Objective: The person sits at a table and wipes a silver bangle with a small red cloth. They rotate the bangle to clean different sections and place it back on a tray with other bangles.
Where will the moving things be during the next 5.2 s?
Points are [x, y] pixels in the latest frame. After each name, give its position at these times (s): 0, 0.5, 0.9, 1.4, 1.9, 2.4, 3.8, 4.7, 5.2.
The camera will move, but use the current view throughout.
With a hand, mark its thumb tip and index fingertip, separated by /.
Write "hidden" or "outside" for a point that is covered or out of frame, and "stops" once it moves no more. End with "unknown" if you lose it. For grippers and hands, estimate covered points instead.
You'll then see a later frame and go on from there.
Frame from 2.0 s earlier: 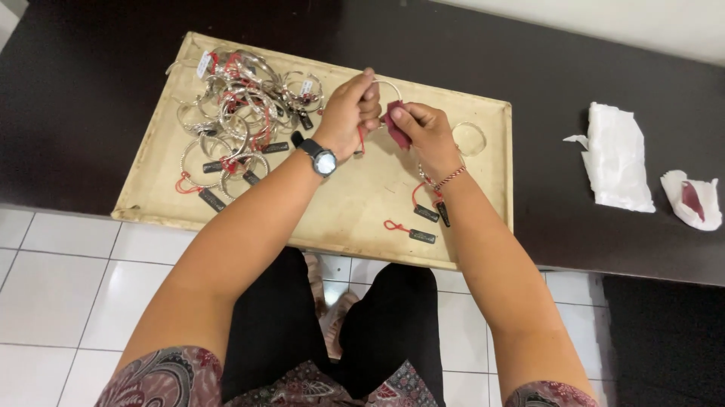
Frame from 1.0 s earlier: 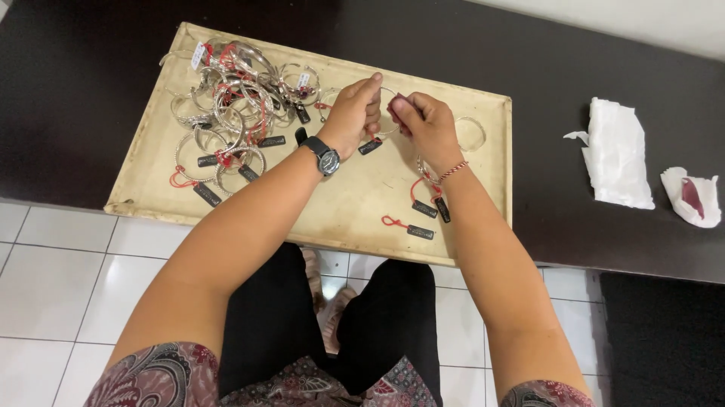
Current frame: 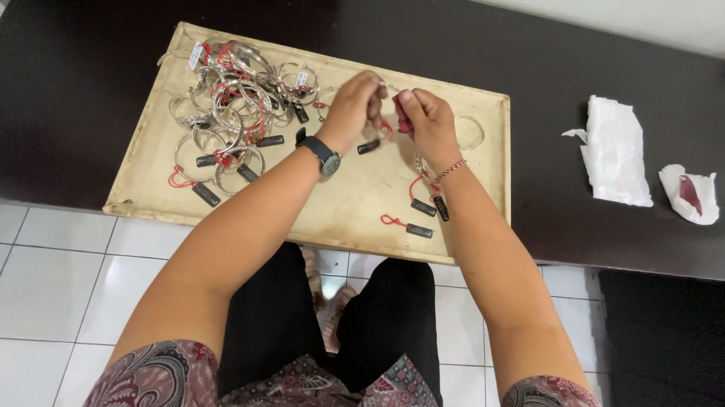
silver bangle with black tag: [386, 104] [387, 102] [383, 96] [377, 97] [383, 105] [387, 112] [386, 118] [389, 106] [389, 121]
small dark red polishing cloth: [402, 114] [403, 115] [400, 110] [393, 108] [403, 110] [403, 120] [388, 110] [395, 99] [396, 113]
left hand: [373, 77]/[384, 98] [374, 74]/[369, 96] [368, 71]/[375, 91] [368, 71]/[372, 90] [376, 75]/[374, 96] [388, 83]/[382, 110] [385, 87]/[372, 116] [377, 75]/[374, 103] [390, 88]/[384, 112]
right hand: [403, 92]/[404, 117] [403, 92]/[398, 110] [397, 97]/[396, 105] [392, 104]/[386, 107] [395, 99]/[400, 106] [393, 101]/[401, 117] [394, 99]/[398, 112] [401, 95]/[402, 108] [397, 102]/[400, 122]

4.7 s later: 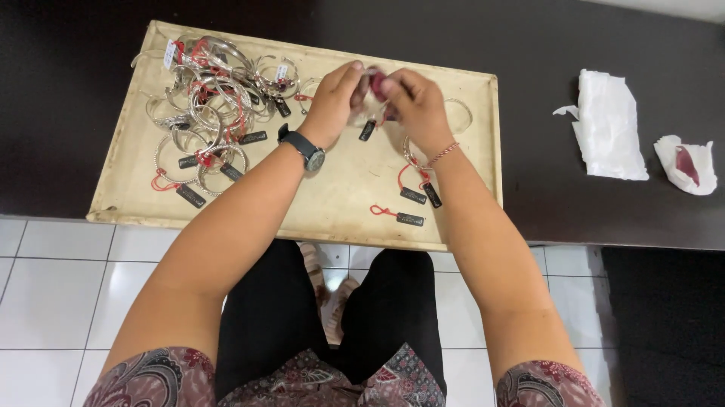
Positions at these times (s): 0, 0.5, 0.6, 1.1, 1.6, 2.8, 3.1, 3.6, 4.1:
silver bangle with black tag: [373, 95] [373, 110] [373, 102] [385, 86] [377, 99] [369, 114] [368, 116] stops
small dark red polishing cloth: [378, 87] [380, 101] [379, 98] [390, 80] [388, 86] [385, 93] [380, 107] stops
left hand: [357, 63]/[357, 92] [372, 76]/[367, 101] [367, 70]/[367, 96] [367, 70]/[369, 94] [367, 77]/[361, 100] [370, 81]/[371, 105] [377, 68]/[370, 112] [369, 72]/[365, 109] [373, 72]/[372, 112]
right hand: [384, 82]/[386, 96] [380, 90]/[384, 111] [381, 88]/[382, 106] [396, 77]/[399, 93] [391, 85]/[400, 100] [374, 105]/[382, 103] [375, 88]/[380, 114] [367, 107]/[376, 107] [370, 101]/[375, 114]

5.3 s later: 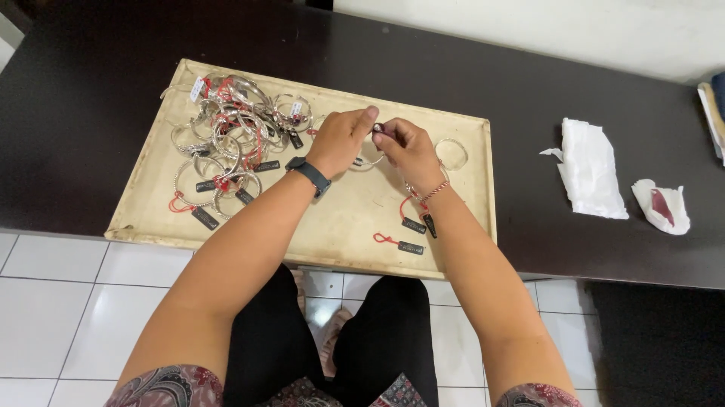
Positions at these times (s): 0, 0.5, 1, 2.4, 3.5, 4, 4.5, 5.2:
silver bangle with black tag: [365, 147] [374, 133] [374, 145] [379, 152] [380, 126] [374, 133] [382, 147] [373, 128]
small dark red polishing cloth: [379, 130] [388, 131] hidden [396, 143] [400, 128] [392, 138] [395, 140] [378, 122]
left hand: [371, 107]/[373, 139] [370, 110]/[376, 124] [376, 122]/[376, 138] [384, 115]/[381, 139] [368, 102]/[375, 123] [374, 115]/[375, 124] [382, 130]/[384, 142] [360, 106]/[360, 123]
right hand: [376, 136]/[381, 139] [390, 127]/[385, 129] [386, 133]/[392, 146] [393, 121]/[393, 140] [403, 115]/[402, 121] [389, 128]/[396, 136] [394, 116]/[397, 139] [402, 115]/[388, 122]

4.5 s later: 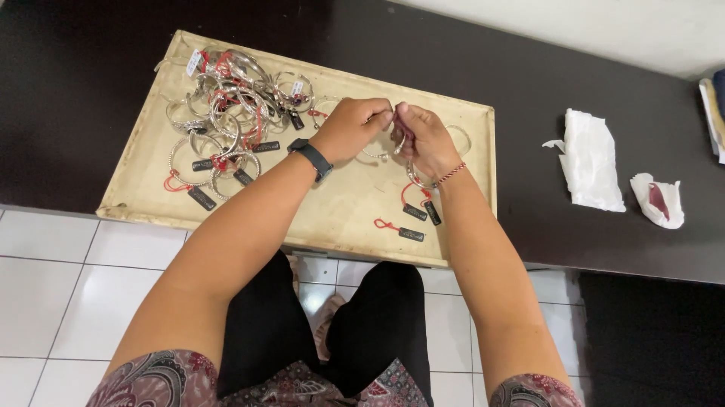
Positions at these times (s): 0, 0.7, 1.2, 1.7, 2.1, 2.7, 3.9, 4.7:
silver bangle with black tag: [386, 133] [378, 114] [371, 115] [372, 112] [376, 121] [381, 146] [367, 129] [386, 143]
small dark red polishing cloth: [400, 127] [384, 107] [390, 112] [388, 117] [391, 123] [396, 126] [378, 118] [399, 125]
left hand: [387, 116]/[388, 128] [365, 89]/[364, 107] [367, 92]/[360, 111] [369, 88]/[366, 109] [376, 99]/[370, 116] [386, 124]/[387, 138] [369, 101]/[368, 117] [382, 118]/[388, 135]
right hand: [400, 102]/[401, 126] [409, 100]/[394, 108] [401, 112]/[396, 103] [394, 109]/[391, 100] [395, 108]/[400, 133] [395, 107]/[396, 128] [385, 120]/[380, 129] [403, 123]/[398, 136]

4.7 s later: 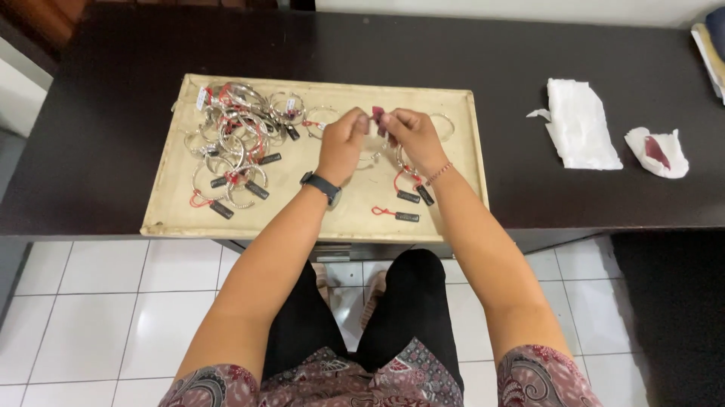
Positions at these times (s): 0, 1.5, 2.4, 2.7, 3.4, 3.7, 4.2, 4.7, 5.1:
silver bangle with black tag: [369, 137] [367, 141] [371, 137] [373, 139] [371, 136] [369, 132] [367, 149] [370, 152] [370, 144]
small dark red polishing cloth: [378, 119] [376, 131] [383, 129] [383, 128] [383, 126] [383, 129] [380, 136] stops

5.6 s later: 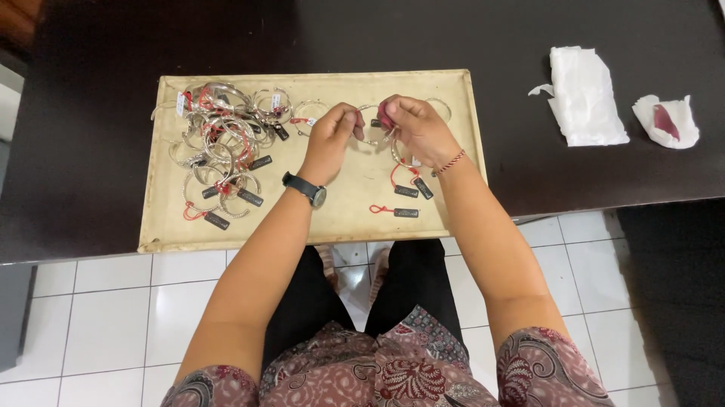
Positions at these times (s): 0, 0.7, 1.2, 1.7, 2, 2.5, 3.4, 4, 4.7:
silver bangle with black tag: [373, 124] [370, 140] [359, 126] [370, 144] [357, 128] [371, 139] [370, 137] [358, 121] [361, 140]
small dark red polishing cloth: [385, 114] [377, 130] [374, 126] [378, 134] [374, 126] [376, 125] [373, 127] [372, 121] [367, 124]
left hand: [352, 110]/[363, 122] [363, 119]/[370, 131] [339, 106]/[352, 119] [362, 126]/[369, 136] [340, 107]/[352, 119] [361, 120]/[366, 131] [359, 119]/[366, 131] [339, 103]/[350, 115] [353, 109]/[362, 125]
right hand: [385, 106]/[383, 117] [376, 119]/[377, 133] [373, 116]/[370, 130] [374, 120]/[372, 132] [373, 115]/[369, 131] [376, 113]/[376, 128] [376, 113]/[374, 127] [371, 111]/[376, 130] [369, 117]/[370, 129]

